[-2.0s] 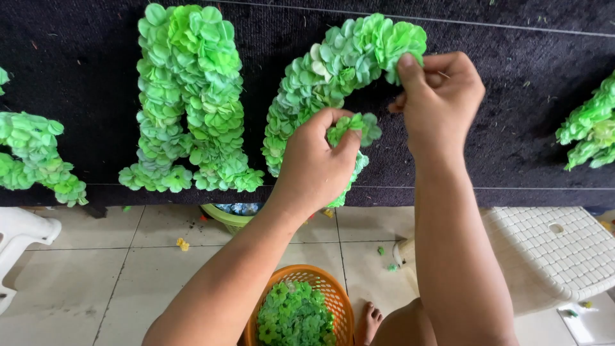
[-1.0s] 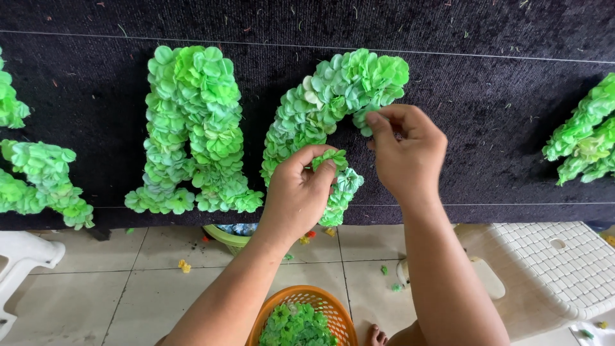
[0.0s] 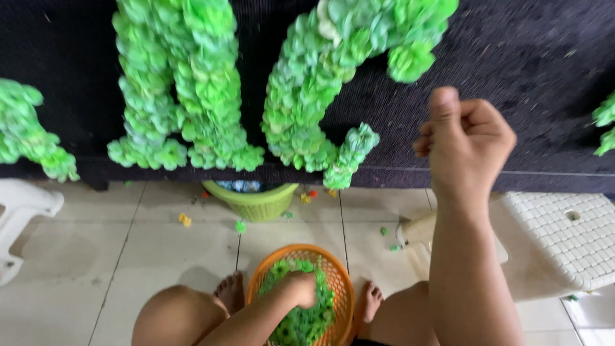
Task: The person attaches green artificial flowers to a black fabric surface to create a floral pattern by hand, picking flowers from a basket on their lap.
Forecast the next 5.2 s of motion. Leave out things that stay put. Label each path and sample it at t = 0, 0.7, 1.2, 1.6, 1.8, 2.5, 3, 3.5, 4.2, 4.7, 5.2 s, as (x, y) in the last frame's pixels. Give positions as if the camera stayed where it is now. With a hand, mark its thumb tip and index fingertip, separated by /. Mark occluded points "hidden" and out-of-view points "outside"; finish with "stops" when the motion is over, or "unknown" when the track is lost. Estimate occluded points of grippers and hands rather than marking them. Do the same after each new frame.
bright green fabric flower: hidden hidden (306, 236) (340, 148) (344, 108) (354, 96) (354, 101) stops
pale green fabric flower: hidden (295, 257) (288, 248) (302, 185) (317, 142) (332, 133) (379, 120) (372, 109) hidden hidden hidden
light green layered flower: hidden hidden (288, 285) (278, 239) (292, 207) hidden hidden (348, 147) (376, 109) stops
left hand: (302, 298)/(308, 277) (306, 265)/(302, 257) (307, 259)/(311, 249) (305, 189)/(315, 191) (322, 157)/(313, 143) (334, 146)/(338, 117) (352, 144)/(349, 135) (343, 158)/(347, 116) (346, 119)/(333, 141) (315, 204)/(308, 221) (301, 230)/(313, 232)
right hand: (440, 88)/(439, 125) (305, 273)/(308, 270) (318, 254)/(319, 239) (347, 165)/(361, 139) (360, 111)/(361, 109) (373, 106)/(376, 108) (384, 120)/(382, 120) (362, 152)/(364, 156) (379, 142)/(382, 158) (291, 337)/(293, 318) (301, 242)/(303, 241)

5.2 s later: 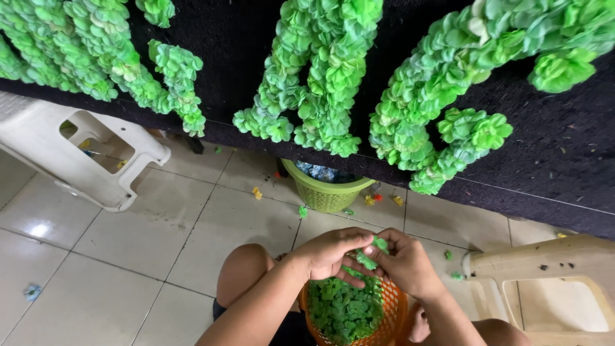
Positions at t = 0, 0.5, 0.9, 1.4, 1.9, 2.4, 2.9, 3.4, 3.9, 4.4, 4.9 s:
medium green fabric flower: (375, 249) (422, 219) (455, 200) (604, 161) (497, 146) (504, 135) (450, 118) stops
mint green fabric flower: hidden hidden hidden (403, 237) (404, 235) (407, 226) (467, 233) (456, 170) (449, 161) stops
mint green fabric flower: hidden hidden hidden hidden hidden hidden hidden (413, 202) (434, 183) (439, 161) (436, 167)
left hand: (372, 239)/(382, 244) (397, 215)/(410, 203) (424, 212)/(420, 206) (368, 243)/(378, 238) (382, 239)/(388, 235) (388, 227)/(396, 231) (423, 247)/(423, 235) (411, 205)/(413, 189) (426, 188)/(418, 165) (410, 183)/(401, 177) (408, 193)/(407, 194)
right hand: (366, 251)/(368, 250) (432, 213)/(426, 207) (460, 199)/(456, 196) (605, 164)/(610, 175) (499, 147)/(501, 152) (503, 140)/(535, 170) (435, 237)/(439, 238) (452, 171)/(447, 171) (436, 185)/(436, 186) (450, 164)/(452, 174) (442, 163)/(439, 171)

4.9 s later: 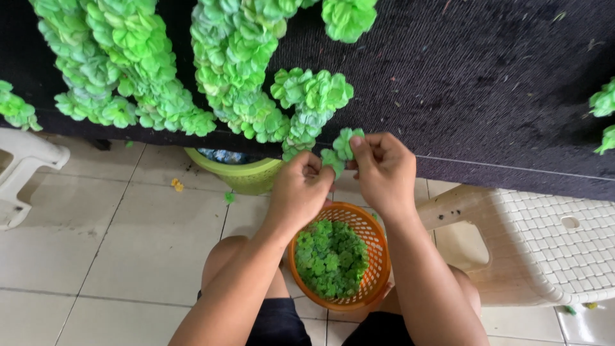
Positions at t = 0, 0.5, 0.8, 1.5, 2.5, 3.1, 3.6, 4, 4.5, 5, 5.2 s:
mint green fabric flower: (351, 142) (349, 135) (345, 134) (336, 131) stops
mint green fabric flower: (332, 161) (326, 157) (358, 145) (344, 133) stops
vivid green fabric flower: hidden hidden hidden outside hidden (325, 216) (320, 149) (335, 154) (373, 145) (379, 142) (379, 142)
pale green fabric flower: hidden hidden hidden hidden (316, 243) (339, 192) (355, 129) (353, 126) hidden hidden hidden
blue-green fabric flower: hidden hidden hidden hidden hidden hidden (337, 150) (361, 135) stops
left hand: (327, 173)/(328, 173) (321, 165)/(322, 152) (347, 147)/(344, 149) (342, 166)/(342, 172) (327, 225)/(324, 233) (332, 200)/(336, 191) (330, 152)/(330, 149) (339, 166)/(347, 162) (342, 166)/(357, 131) (345, 174)/(368, 142) (351, 180)/(366, 143)
right hand: (356, 138)/(356, 146) (359, 137)/(365, 146) (369, 144)/(364, 150) outside (314, 254)/(313, 242) (342, 190)/(341, 189) (361, 128)/(370, 130) (371, 135)/(371, 139) (377, 142)/(378, 143) (515, 96)/(480, 106) outside

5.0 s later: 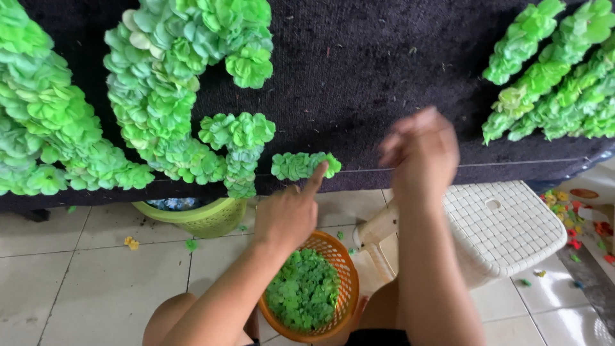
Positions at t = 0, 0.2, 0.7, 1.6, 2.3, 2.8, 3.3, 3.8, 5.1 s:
small green flower cluster: (502, 65) (506, 57) (300, 191) (294, 177) (315, 151) (321, 143) (321, 146) (321, 146) hidden
mint green flower cluster: hidden hidden hidden hidden hidden hidden (503, 128) (329, 181) (334, 132)
left hand: (309, 199)/(324, 165) (315, 203)/(322, 167) (296, 198)/(299, 192) (297, 186)/(297, 172) (299, 198)/(310, 154) (317, 160)/(296, 161) (316, 158)/(314, 160) (317, 191)/(316, 181) (310, 183)/(327, 140)
right hand: (431, 110)/(408, 121) (510, 47)/(507, 45) (321, 189)/(317, 184) (304, 173)/(315, 165) (326, 153)/(329, 154) (334, 136)/(353, 143) (512, 119)/(497, 133) (352, 178)/(347, 173) (345, 133)/(350, 135)

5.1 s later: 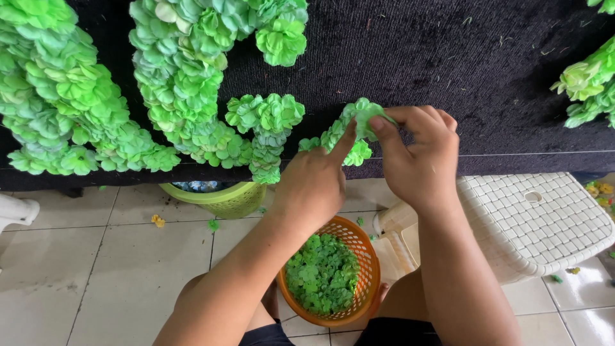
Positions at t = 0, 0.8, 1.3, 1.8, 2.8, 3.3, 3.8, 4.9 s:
mint green flower cluster: (362, 117) (370, 106) (370, 106) (370, 106) hidden hidden hidden hidden
yellowish green flower cluster: (578, 81) (578, 81) (578, 81) (407, 139) (334, 114) (373, 82) (364, 75) (330, 73)
left hand: (333, 172)/(354, 126) (347, 165)/(361, 114) (361, 159)/(378, 103) (405, 178)/(396, 130) (337, 130)/(340, 139) (358, 143)/(349, 125) (349, 125)/(355, 113) (302, 264)/(313, 279)
right hand: (374, 119)/(380, 120) (419, 99)/(420, 98) (515, 75)/(506, 88) (400, 163)/(418, 143) (369, 84)/(380, 92) (379, 87)/(381, 90) (375, 72)/(394, 81) (312, 290)/(312, 283)

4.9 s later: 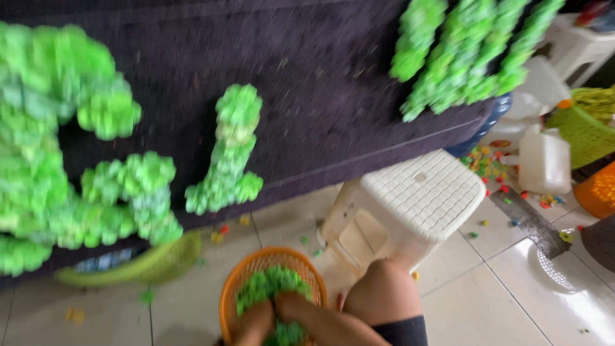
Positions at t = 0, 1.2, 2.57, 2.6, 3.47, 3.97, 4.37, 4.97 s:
green fabric flower bunch: hidden (250, 273) (207, 136) (208, 131) (193, 100) (216, 102) (212, 101) (235, 55)
left hand: (263, 299)/(278, 311) (255, 266)/(251, 266) (206, 132)/(216, 111) (206, 128)/(220, 111) (203, 107)/(213, 92) (222, 114)/(209, 74) (226, 85)/(212, 79) (219, 67)/(233, 77)
right hand: (286, 321)/(284, 315) (263, 274)/(256, 260) (248, 93)/(255, 112) (248, 93)/(255, 112) (228, 58)/(238, 62) (227, 67)/(244, 70) (234, 41)/(247, 46) (243, 62)/(248, 53)

